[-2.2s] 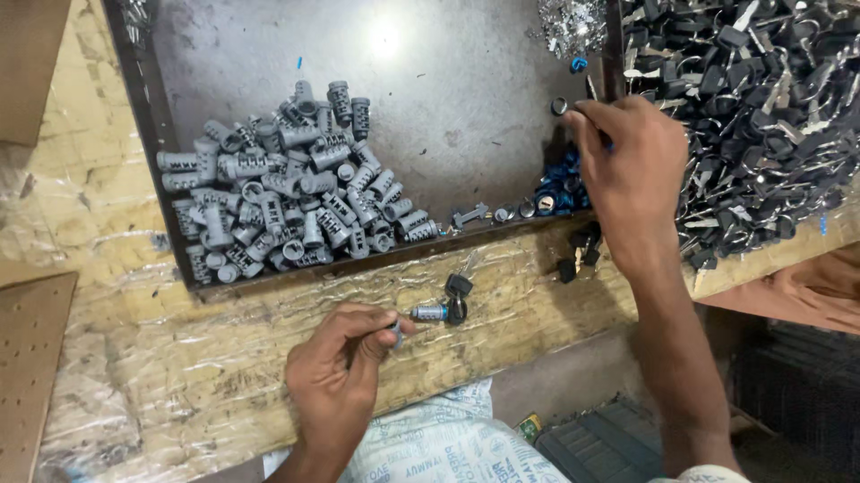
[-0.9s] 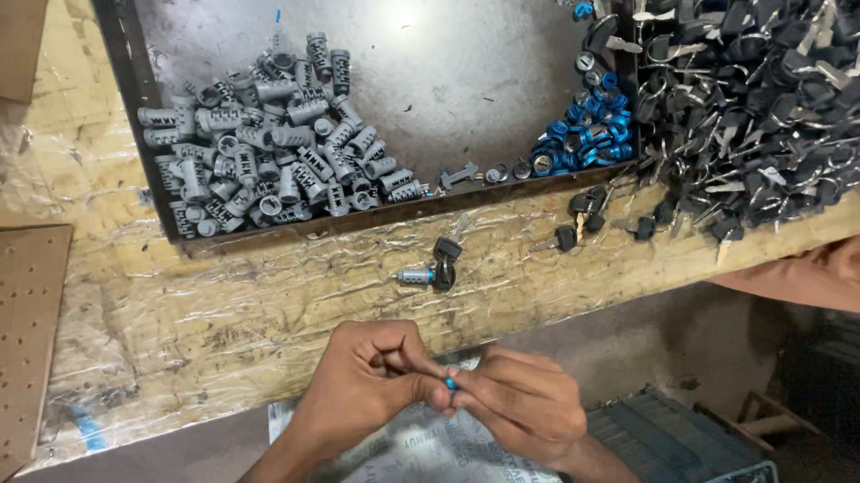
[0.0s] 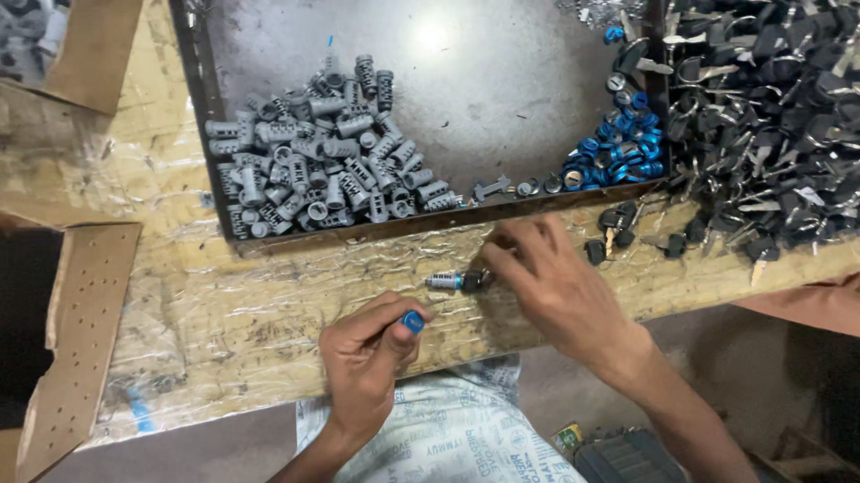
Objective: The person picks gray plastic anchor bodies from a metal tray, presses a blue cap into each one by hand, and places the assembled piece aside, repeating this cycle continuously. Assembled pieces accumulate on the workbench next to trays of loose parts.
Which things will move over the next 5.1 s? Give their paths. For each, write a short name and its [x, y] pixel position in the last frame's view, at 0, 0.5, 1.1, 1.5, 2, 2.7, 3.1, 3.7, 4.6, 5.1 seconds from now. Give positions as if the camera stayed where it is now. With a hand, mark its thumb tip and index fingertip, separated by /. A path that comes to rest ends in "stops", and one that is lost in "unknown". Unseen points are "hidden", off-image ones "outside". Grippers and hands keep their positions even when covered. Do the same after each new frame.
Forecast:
gray lock cylinder: [407, 326] [425, 317] [427, 351] hidden hidden hidden hidden hidden hidden hidden
blue cap: [413, 321] [433, 309] [437, 359] [436, 346] hidden hidden hidden hidden hidden hidden
black keys with lock cylinder attached: [464, 280] [523, 276] [480, 374] [481, 351] outside hidden hidden hidden hidden hidden
small metal plate: hidden hidden hidden hidden hidden [584, 5] [519, 138] [439, 303] hidden hidden
left hand: [406, 327]/[426, 318] [430, 316]/[442, 307] [431, 346]/[441, 341] [438, 341]/[441, 332] [450, 307]/[459, 311] [443, 313]/[454, 328] [459, 307]/[471, 291] [432, 306]/[432, 306] [427, 307]/[423, 316] [426, 308]/[423, 314]
right hand: [507, 289]/[484, 246] [513, 299]/[511, 267] [457, 358]/[483, 360] [448, 345]/[472, 360] outside [595, 9]/outside [506, 220]/[499, 214] [465, 48]/[457, 43] [512, 35]/[507, 20] [516, 34]/[505, 27]

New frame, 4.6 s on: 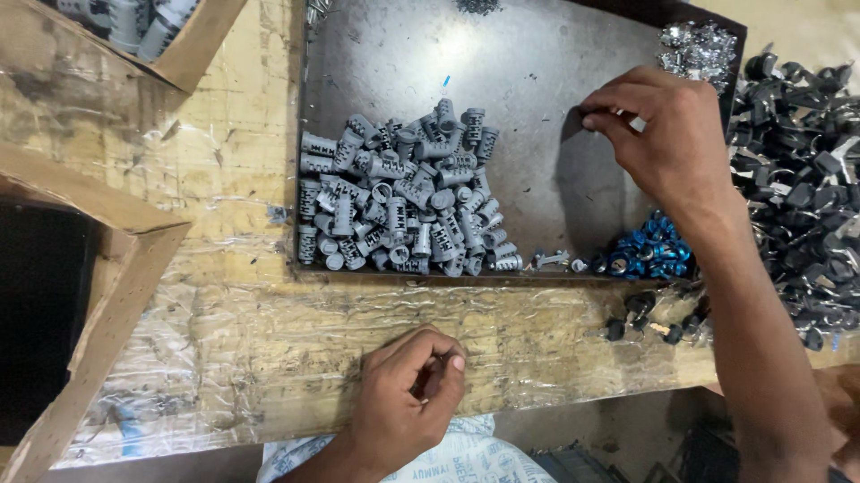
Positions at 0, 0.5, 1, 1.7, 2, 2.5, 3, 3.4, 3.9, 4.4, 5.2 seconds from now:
small metal plate: hidden hidden [472, 372] [476, 400] [469, 398] hidden hidden hidden hidden [482, 397] [475, 368]
left hand: [460, 360]/[454, 368] [456, 359]/[451, 364] [455, 374]/[458, 376] [470, 401]/[468, 403] [466, 405]/[463, 405] [430, 345]/[427, 350] [436, 351]/[429, 353] [430, 346]/[425, 351] [455, 366]/[465, 372] [461, 382]/[471, 378] [465, 367]/[475, 365]
right hand: [590, 119]/[591, 105] [592, 118]/[586, 110] [500, 377]/[494, 368] [492, 399]/[477, 393] [478, 399]/[472, 394] [524, 55]/[520, 54] [450, 57]/[448, 46] [444, 44]/[439, 37] [477, 400]/[494, 394] [493, 401]/[508, 406] [479, 389]/[492, 369]

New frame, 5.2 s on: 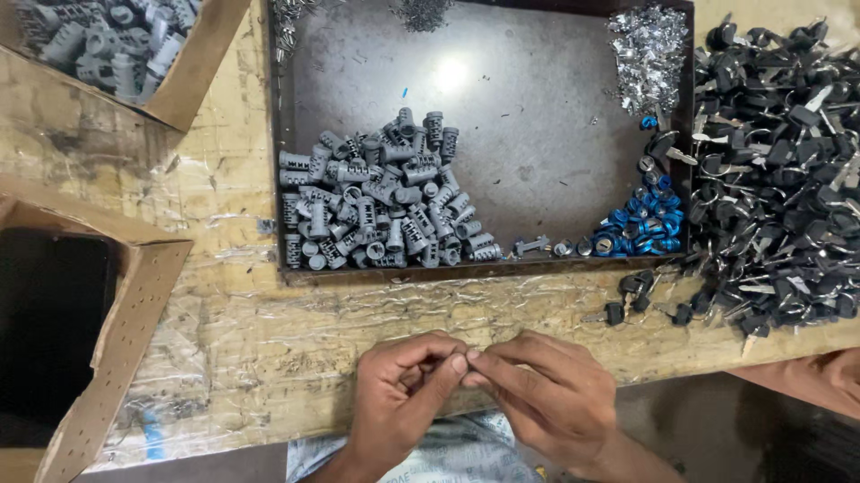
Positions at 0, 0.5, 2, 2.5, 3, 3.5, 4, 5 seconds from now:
gray lock cylinder: [433, 129] [433, 129] [504, 385] [508, 393] [456, 359] [458, 357] [480, 379] [452, 374]
blue cap: [646, 164] [646, 164] [646, 164] [646, 164] [646, 164] [646, 164] [497, 372] [467, 373]
left hand: [459, 358]/[470, 356] [436, 336]/[446, 337] [486, 384]/[481, 391] [521, 401]/[515, 386] [453, 356]/[454, 346] [454, 359]/[455, 348] [473, 382]/[471, 370] [465, 377]/[461, 360]
right hand: [471, 376]/[477, 352] [505, 187]/[501, 196] [508, 389]/[520, 370] [489, 412]/[515, 388] [648, 158]/[657, 161] [644, 168]/[655, 188] [516, 390]/[520, 372] [611, 343]/[614, 313]

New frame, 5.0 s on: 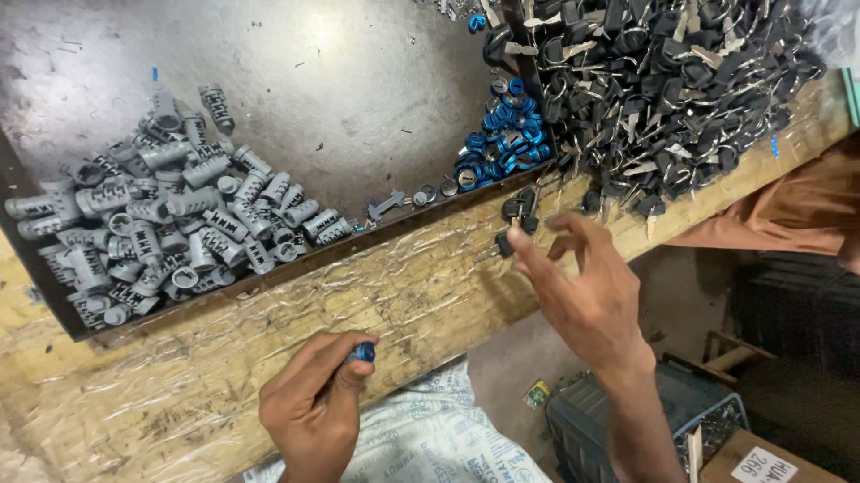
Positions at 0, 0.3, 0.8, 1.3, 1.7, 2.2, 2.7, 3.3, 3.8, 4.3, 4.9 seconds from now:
gray lock cylinder: [356, 356] [346, 344] [349, 375] [346, 393] [359, 398] [397, 364] [398, 318] [371, 302] [369, 313] [371, 306] [386, 306]
blue cap: [364, 352] [355, 339] [361, 374] [356, 393] [367, 396] [403, 360] [408, 311] [396, 308] [383, 304] [384, 301] [400, 300]
pair of black keys on ring: [507, 232] [544, 254] [422, 386] [401, 403] [397, 384] [425, 359] [427, 287] [412, 280] [406, 285] [404, 281] [401, 277]
left hand: [371, 354]/[364, 337] [359, 342]/[358, 331] [362, 379]/[361, 359] [355, 394]/[361, 380] [378, 392]/[356, 374] [389, 372]/[405, 346] [405, 359]/[411, 306] [401, 318]/[390, 289] [402, 392]/[419, 393] [361, 319]/[354, 304] [368, 309]/[368, 311]
right hand: [510, 266]/[498, 238] [552, 254]/[539, 238] [429, 369]/[435, 381] [414, 400]/[423, 395] [412, 371]/[405, 369] [431, 352]/[425, 349] [455, 76]/[448, 55] [446, 134]/[455, 129] [416, 403]/[410, 392] [419, 307]/[393, 288] [423, 314]/[397, 278]

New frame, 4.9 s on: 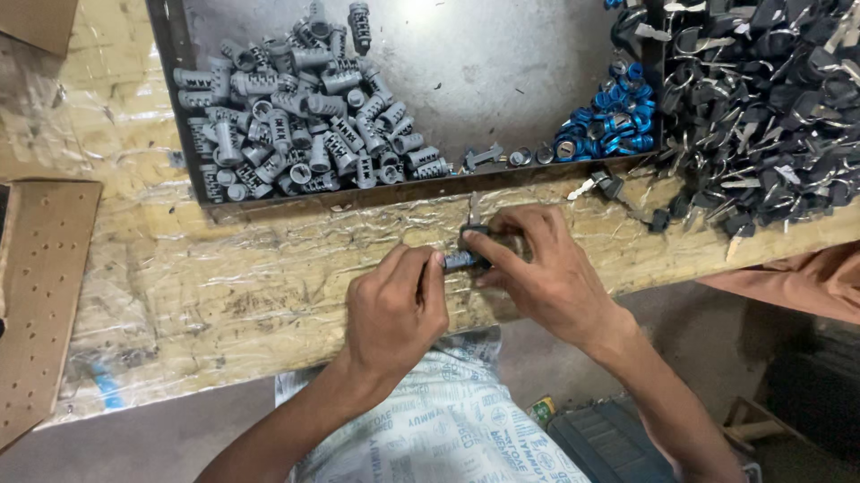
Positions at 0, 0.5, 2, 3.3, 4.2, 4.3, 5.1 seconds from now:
gray lock cylinder: [456, 260] [466, 322] [503, 191] stops
blue cap: [470, 258] [482, 315] [517, 196] stops
pair of black keys on ring: [477, 236] [500, 311] [511, 211] stops
small metal plate: hidden hidden [419, 253] [448, 295] hidden hidden [435, 277]
left hand: [437, 259]/[436, 262] [456, 249]/[464, 263] [424, 263]/[422, 252] [434, 301]/[439, 296] [422, 263]/[421, 265] [423, 262]/[420, 265] [422, 276]/[439, 278]
right hand: [484, 280]/[472, 236] [498, 292]/[504, 277] [527, 81]/[521, 59] [463, 289]/[453, 290] outside outside [434, 280]/[444, 273]

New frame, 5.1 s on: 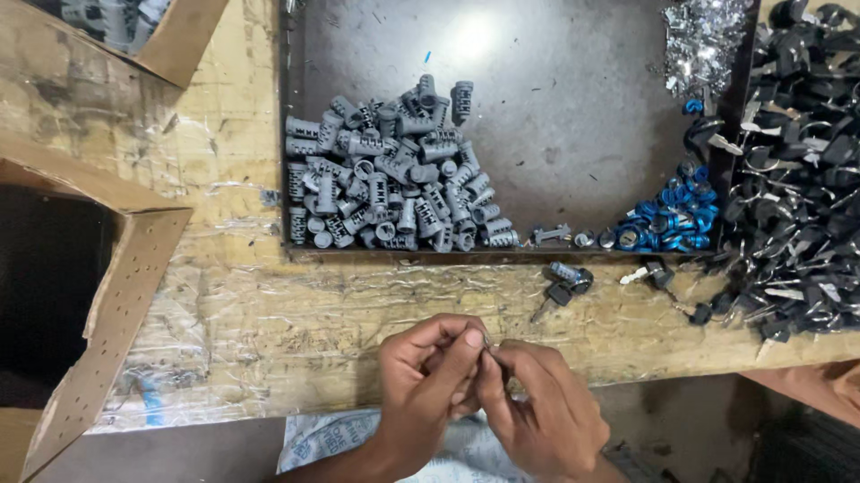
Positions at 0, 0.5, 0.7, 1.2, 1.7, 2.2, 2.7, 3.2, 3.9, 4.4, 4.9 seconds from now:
gray lock cylinder: [461, 102] [461, 102] [461, 102] [461, 102] [522, 123] [513, 365] [495, 380] [495, 398] [487, 383] [445, 339] [447, 334]
small metal plate: [485, 343] [488, 367] [478, 353] hidden hidden hidden hidden hidden hidden hidden hidden
left hand: [470, 338]/[485, 342] [471, 364]/[484, 361] [463, 349]/[473, 348] [461, 331]/[471, 331] [450, 320]/[458, 329] [489, 359]/[496, 377] [484, 382]/[473, 381] [483, 393]/[478, 400] [492, 394]/[483, 377] [444, 336]/[445, 328] [446, 331]/[449, 326]
right hand: [486, 349]/[499, 345] [493, 369]/[506, 368] [491, 360]/[503, 345] [507, 297]/[502, 289] [519, 127]/[525, 93] [511, 373]/[521, 343] [495, 389]/[503, 364] [495, 403]/[504, 378] [476, 392]/[495, 378] [696, 154]/[706, 155] [628, 216]/[620, 185]

